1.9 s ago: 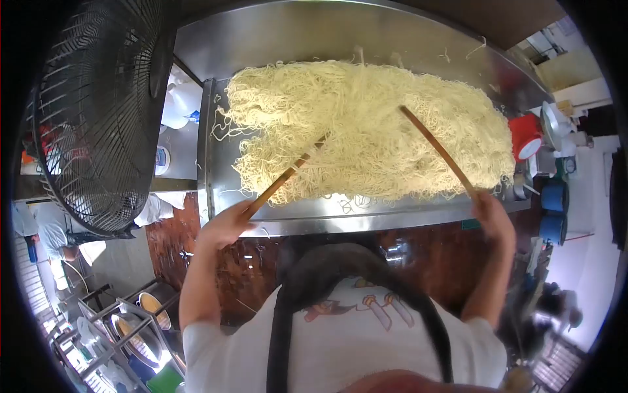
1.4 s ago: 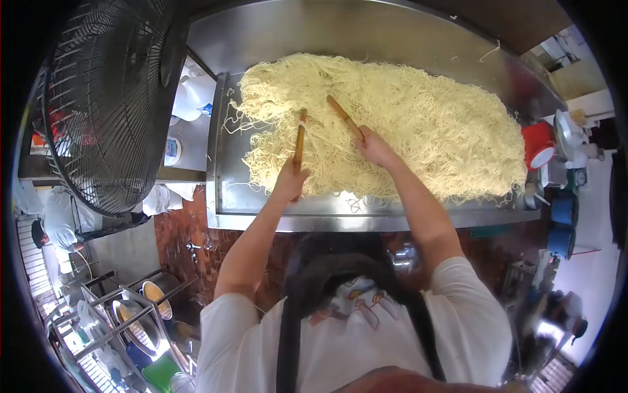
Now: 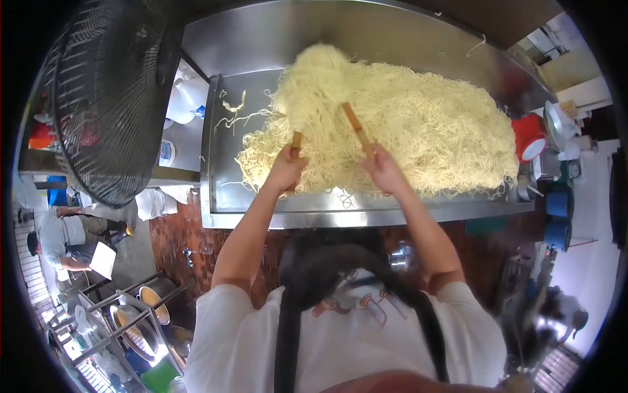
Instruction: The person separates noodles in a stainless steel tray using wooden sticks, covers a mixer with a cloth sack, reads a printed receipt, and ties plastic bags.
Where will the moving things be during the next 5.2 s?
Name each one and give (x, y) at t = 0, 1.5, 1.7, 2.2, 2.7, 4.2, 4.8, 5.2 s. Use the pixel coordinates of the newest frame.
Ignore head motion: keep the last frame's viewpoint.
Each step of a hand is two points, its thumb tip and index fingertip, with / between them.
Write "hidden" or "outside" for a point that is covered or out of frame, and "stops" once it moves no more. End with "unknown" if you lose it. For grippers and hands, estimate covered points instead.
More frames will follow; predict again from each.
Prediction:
wooden stick with dark bands: (294, 152) (249, 185) (292, 146) (302, 132) (260, 200) (280, 197) (259, 205) (273, 167)
brown wooden stick: (359, 133) (424, 146) (378, 124) (394, 124) (370, 180) (350, 173) (430, 174) (356, 196)
pile of yellow noodles: (378, 128) (356, 124) (365, 126) (379, 132) (363, 132) (361, 132) (363, 130) (390, 138)
left hand: (307, 161)/(300, 151) (242, 237)/(237, 227) (289, 178)/(283, 168) (309, 161)/(302, 148) (244, 253)/(240, 240) (287, 231)/(283, 217) (245, 268)/(243, 252) (243, 231)/(239, 214)
right hand: (366, 163)/(370, 151) (455, 193)/(454, 178) (397, 153)/(398, 142) (401, 164)/(404, 155) (405, 217)/(403, 204) (357, 205)/(362, 195) (466, 222)/(465, 206) (384, 225)/(380, 210)

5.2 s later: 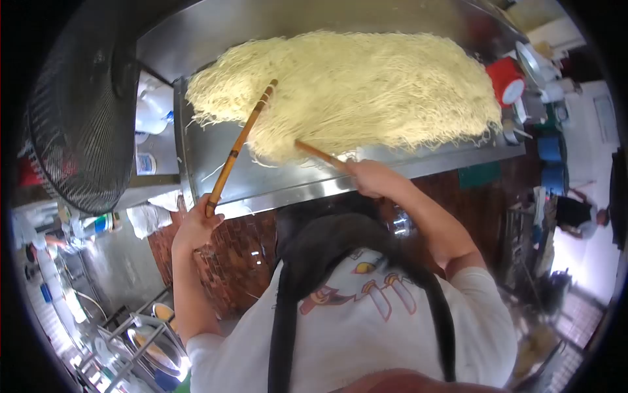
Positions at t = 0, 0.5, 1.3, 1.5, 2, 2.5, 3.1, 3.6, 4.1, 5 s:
wooden stick with dark bands: (238, 147) (234, 175) (221, 169) (213, 171) (359, 104) (345, 126) (356, 137) (352, 139) (387, 156) (434, 155)
brown wooden stick: (326, 158) (405, 128) (364, 116) (444, 125) (412, 84) (460, 106) (424, 123) (455, 134) (441, 151) (451, 146)
pile of yellow noodles: (348, 93) (346, 98) (343, 92) (353, 91) (379, 88) (408, 84) (394, 89) (389, 94) (520, 88) (520, 88)
left hand: (221, 217)/(215, 201) (211, 233)/(205, 219) (211, 209)/(207, 192) (188, 254)/(183, 230) (379, 129)/(369, 121) (361, 166)/(349, 157) (376, 185)/(369, 175) (367, 184)/(358, 172) (401, 180)/(390, 158) (514, 193)/(516, 182)
right hand: (361, 183)/(355, 169) (450, 176)/(448, 163) (388, 144)/(387, 131) (489, 157)/(484, 142) (433, 101)/(431, 97) (489, 131)/(487, 122) (456, 170)/(454, 157) (485, 183)/(485, 174) (461, 173)/(464, 159) (521, 218)/(520, 212)

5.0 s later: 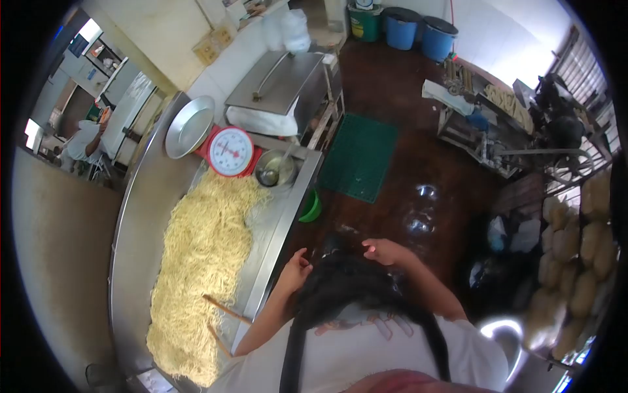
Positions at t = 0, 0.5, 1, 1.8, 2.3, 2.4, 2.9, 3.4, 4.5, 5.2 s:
large white filled plastic bag: (295, 31) (295, 31) (295, 31) (295, 31) (293, 33) (295, 32) (293, 21) (291, 47) (294, 56) (292, 58)
left hand: (311, 267)/(304, 249) (350, 119)/(353, 115) outside (312, 27)/(306, 25) (303, 21)/(293, 23) (301, 21)/(291, 23) (289, 25)/(277, 26) (293, 43)/(275, 46) (294, 38)/(274, 41) (296, 43)/(281, 44)
right hand: (368, 255)/(366, 242) (412, 181)/(410, 181) (409, 107)/(407, 104) (328, 23)/(324, 22) (289, 15)/(284, 11) (290, 15)/(286, 12) (286, 1)/outside (288, 9)/(279, 6) (302, 28)/(296, 27) (303, 38)/(290, 35)

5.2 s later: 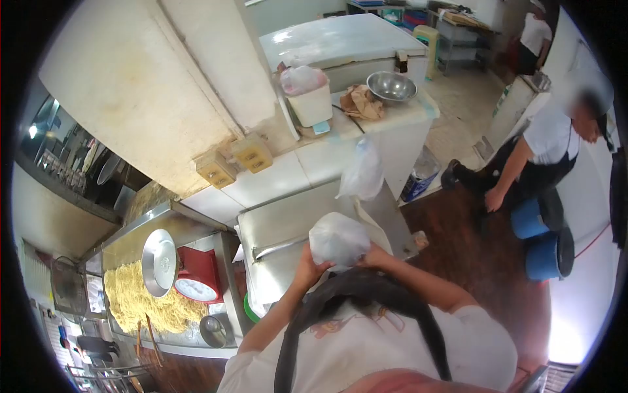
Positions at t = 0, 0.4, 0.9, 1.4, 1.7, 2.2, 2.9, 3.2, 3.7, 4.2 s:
large white filled plastic bag: (339, 240) (339, 241) (338, 240) (338, 241) (338, 241) (338, 238) (341, 242) (324, 245) (311, 255) (292, 247)
small white plastic bag with blue print: (362, 172) (362, 172) (362, 172) (362, 172) (362, 172) (362, 172) (362, 172) (362, 172) (361, 178) (367, 183)
left hand: (333, 264)/(318, 240) (332, 264)/(319, 241) (333, 263)/(319, 240) (332, 264)/(318, 240) (332, 265)/(318, 241) (331, 260)/(318, 241) (332, 266)/(319, 246) (317, 263)/(303, 227) (311, 260)/(298, 237) (272, 228)/(264, 224)
right hand: (349, 266)/(343, 237) (346, 266)/(341, 235) (348, 268)/(343, 236) (346, 266)/(345, 233) (347, 267)/(345, 233) (350, 262)/(348, 230) (352, 265)/(351, 231) (344, 263)/(335, 235) (361, 154)/(362, 143) (373, 167)/(383, 165)

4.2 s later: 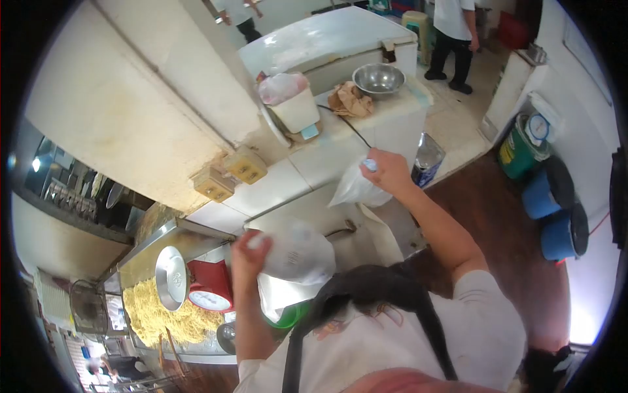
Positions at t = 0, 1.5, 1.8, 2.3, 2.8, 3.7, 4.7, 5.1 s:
large white filled plastic bag: (294, 253) (291, 193) stops
small white plastic bag with blue print: (361, 184) (331, 248) (321, 249) (313, 259) (337, 249) (344, 249) stops
light blue printed paper strip: (310, 132) (310, 132) (310, 132) (310, 132) (310, 132) (309, 130) (380, 199) (354, 200)
left hand: (268, 239)/(260, 235) (322, 248)/(316, 248) (297, 250)/(293, 248) (294, 270)/(288, 255) (341, 278)/(342, 257) (304, 100)/(292, 90) (369, 200)/(369, 188) (343, 200)/(349, 194)
right hand: (363, 167)/(373, 164) (309, 230)/(321, 216) (307, 237)/(318, 223) (310, 252)/(311, 232) (351, 263)/(342, 234) (303, 128)/(305, 131) (392, 210)/(388, 209) (368, 210)/(368, 211)

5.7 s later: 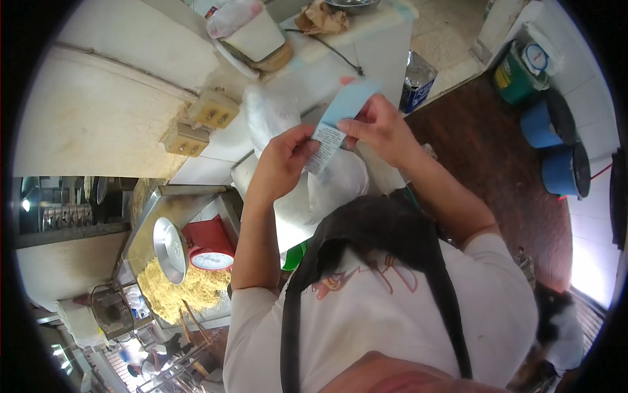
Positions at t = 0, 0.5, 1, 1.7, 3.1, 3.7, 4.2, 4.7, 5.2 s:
light blue printed paper strip: (336, 120) (342, 108) (343, 106) (343, 106) (322, 121) (326, 118) (335, 107) (333, 102) (326, 125)
left hand: (316, 144)/(321, 135) (331, 135)/(316, 107) (319, 132)/(314, 113) (330, 130)/(320, 120) (290, 131)/(281, 114) (272, 141)/(264, 130) (301, 152)/(293, 131) (313, 154)/(316, 141) (332, 179)/(327, 150)
right hand: (341, 124)/(339, 101) (345, 104)/(340, 96) (345, 103)/(340, 96) (346, 108)/(344, 94) (352, 119)/(342, 100) (388, 92)/(375, 73) (327, 111)/(318, 101) (329, 109)/(320, 95) (329, 121)/(318, 108)

